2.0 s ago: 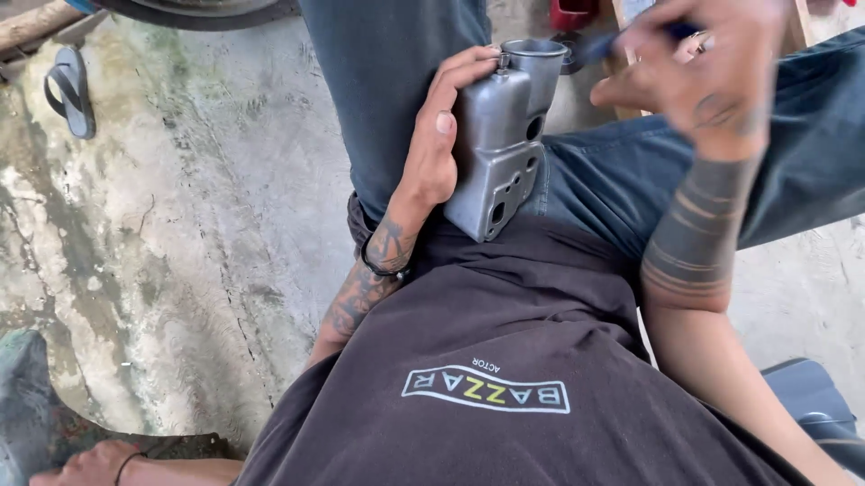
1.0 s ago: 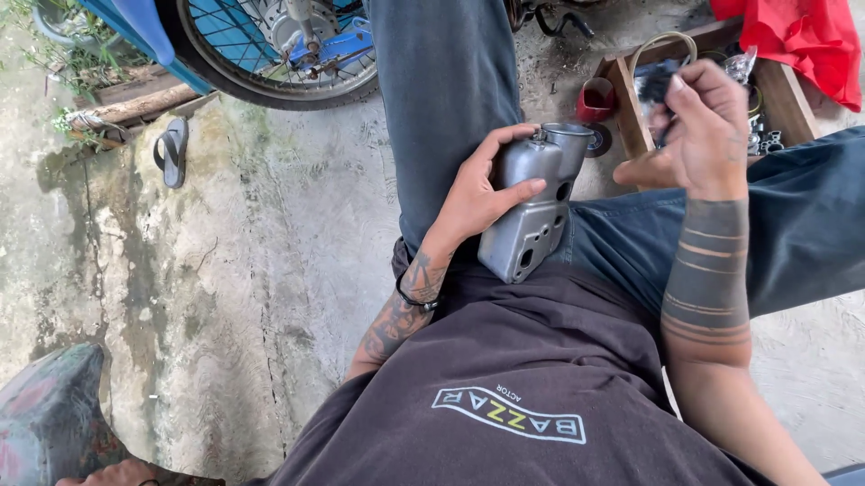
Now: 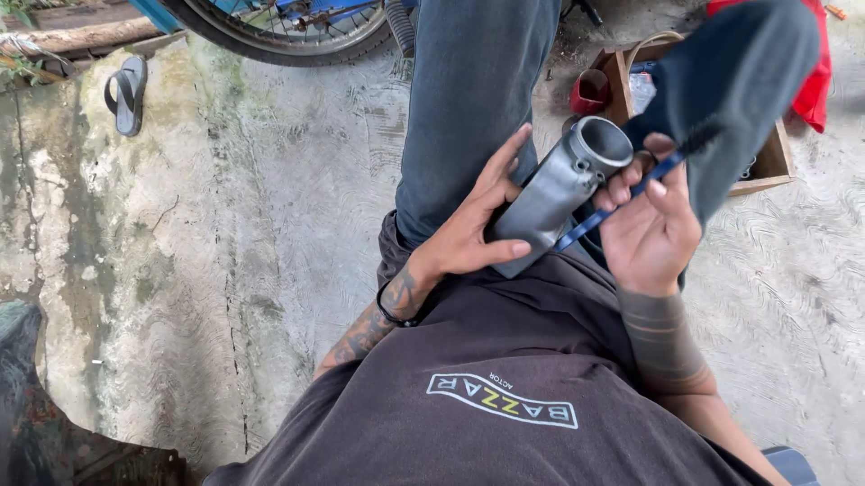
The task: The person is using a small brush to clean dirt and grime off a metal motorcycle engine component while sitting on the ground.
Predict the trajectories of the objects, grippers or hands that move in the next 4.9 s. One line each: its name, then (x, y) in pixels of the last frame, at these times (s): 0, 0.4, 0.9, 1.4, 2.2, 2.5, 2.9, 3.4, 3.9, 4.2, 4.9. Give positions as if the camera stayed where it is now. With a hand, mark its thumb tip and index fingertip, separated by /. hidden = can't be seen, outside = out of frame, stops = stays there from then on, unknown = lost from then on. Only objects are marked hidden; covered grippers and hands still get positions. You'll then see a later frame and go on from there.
silver metal engine component: (557, 193) (540, 195) (534, 194) (542, 197) (549, 197) (548, 201) (546, 203) (544, 204) (549, 204) stops
small blue-handled brush: (638, 186) (582, 250) (647, 212) (636, 178) (633, 132) (629, 143) (625, 151) (624, 165) (608, 177) (612, 172) (630, 153)
left hand: (536, 245)/(529, 212) (530, 235)/(544, 195) (520, 228)/(543, 169) (534, 232)/(553, 180) (546, 229)/(562, 189) (549, 231)/(567, 188) stops
right hand: (650, 186)/(649, 135) (580, 243)/(609, 183) (660, 229)/(640, 191) (661, 203)/(643, 170) (658, 159)/(631, 129) (662, 161)/(632, 138) (658, 163)/(628, 139) (656, 168)/(631, 156) (631, 177)/(604, 163) (631, 177)/(611, 159) (625, 167)/(616, 149)

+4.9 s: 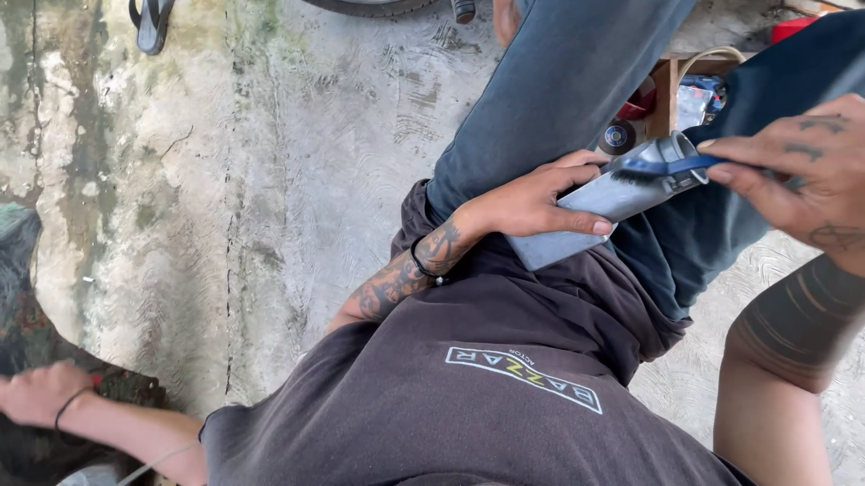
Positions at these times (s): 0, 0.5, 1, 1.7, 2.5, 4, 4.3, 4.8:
small blue-handled brush: (708, 162) (685, 153) (655, 160) (725, 176) (719, 172) (711, 162) (748, 161) (733, 172)
left hand: (607, 227)/(628, 186) (603, 227)/(619, 189) (617, 226)/(627, 186) (620, 213)/(586, 198) (613, 208)/(586, 199) (613, 204)/(600, 198) (602, 182)/(594, 201) (590, 202)/(599, 197)
right hand: (699, 176)/(693, 155) (686, 149)/(682, 130) (653, 157)/(653, 138) (732, 175)/(718, 162) (703, 173)/(731, 154) (691, 161)/(720, 142) (701, 173)/(742, 155) (677, 185)/(719, 171)

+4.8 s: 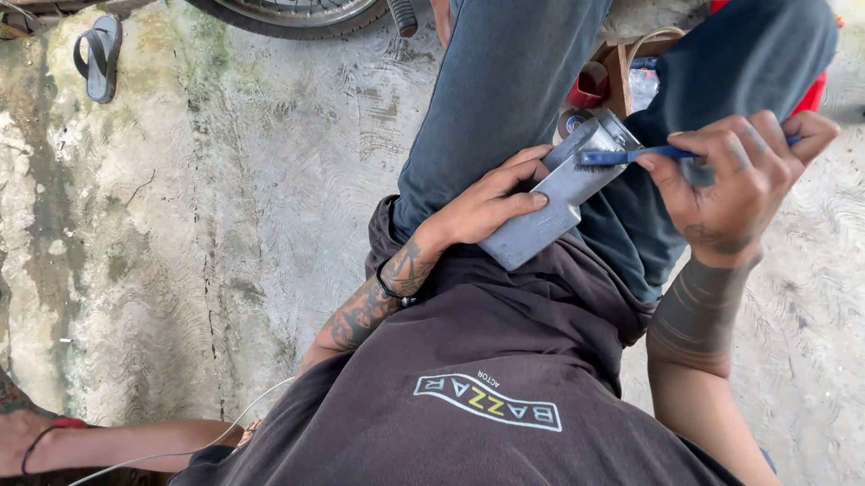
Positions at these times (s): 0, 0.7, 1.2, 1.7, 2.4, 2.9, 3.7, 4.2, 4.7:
silver metal engine component: (560, 190) (557, 189) (551, 189) (536, 184) (542, 184) (542, 186) (543, 180) (551, 190) (550, 189)
small blue-handled brush: (673, 153) (667, 155) (659, 165) (646, 174) (643, 179) (632, 189) (633, 184) (648, 181) (627, 183)
left hand: (542, 199)/(553, 192) (542, 212)/(547, 196) (521, 211)/(538, 175) (498, 203)/(535, 139) (531, 196)/(550, 158) (523, 190)/(542, 179) (523, 189)/(541, 176) (551, 192)/(546, 190) (545, 199)/(542, 189)
right hand: (622, 172)/(661, 152) (632, 161)/(663, 154) (637, 176)/(657, 166) (624, 184)/(645, 179) (625, 182)/(644, 184) (623, 194)/(639, 193) (625, 189)/(641, 193) (626, 184)/(642, 197) (621, 188)/(631, 192)

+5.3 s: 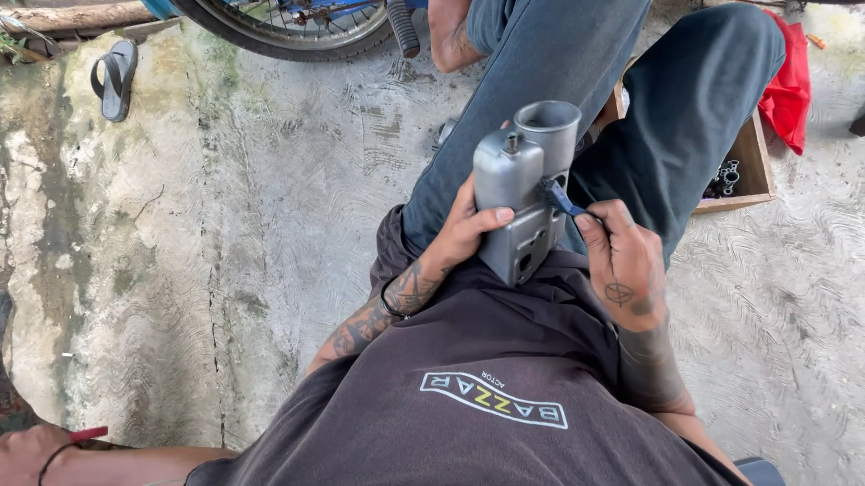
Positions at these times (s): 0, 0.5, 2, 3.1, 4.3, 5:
silver metal engine component: (522, 189) (525, 194) (519, 197) (499, 183) (512, 187) (516, 191)
small blue-handled brush: (578, 212) (599, 221) (593, 229) (586, 226) (701, 169) (677, 221)
left hand: (526, 213)/(528, 163) (515, 209)/(520, 159) (491, 188)/(518, 161) (465, 172)/(529, 155) (478, 176)/(517, 168) (493, 178)/(506, 165)
right hand: (585, 215)/(590, 224) (605, 226)/(611, 229) (571, 221)/(589, 217) (577, 217)/(590, 218) (711, 175)/(685, 172) (689, 236)/(665, 235)

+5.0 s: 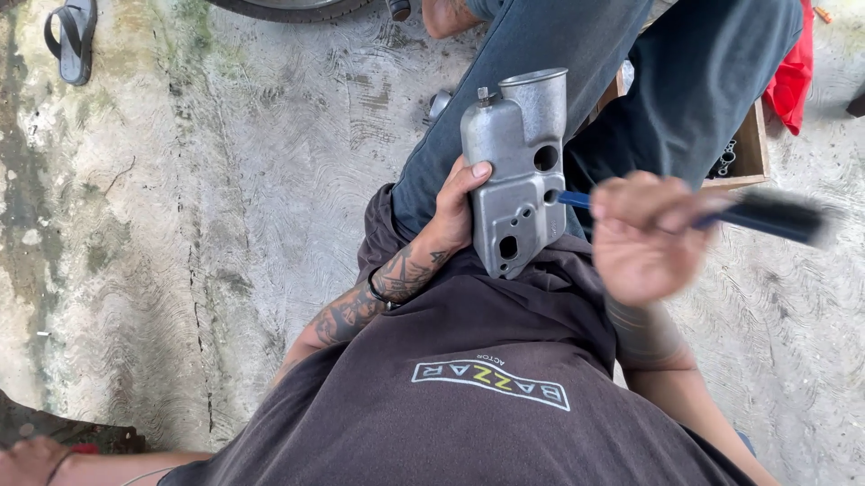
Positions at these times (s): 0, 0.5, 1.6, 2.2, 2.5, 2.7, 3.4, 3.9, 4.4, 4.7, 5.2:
silver metal engine component: (515, 173) (516, 171) (515, 169) (516, 166) (502, 158) (504, 160) (507, 165) stops
small blue-handled brush: (689, 213) (661, 233) (581, 229) (574, 227) (558, 193) (564, 214) (565, 221) (557, 180) (567, 190) (559, 195) (577, 192)
left hand: (491, 159)/(505, 144) (497, 172)/(500, 159) (501, 174)/(506, 151) (509, 177)/(508, 151) (482, 166)/(489, 151) (489, 167)/(494, 146) (486, 169)/(490, 150) (482, 166)/(490, 151) (493, 172)/(497, 153) (491, 174)/(496, 156) (488, 175)/(495, 147)
right hand: (701, 230)/(675, 228) (598, 222)/(607, 212) (600, 260)/(582, 220) (589, 260)/(576, 221) (571, 226)/(564, 187) (578, 246)/(569, 209) (576, 249)/(564, 212) (573, 210)/(565, 170) (588, 213)/(578, 177) (575, 220)/(565, 189) (591, 217)/(583, 183)

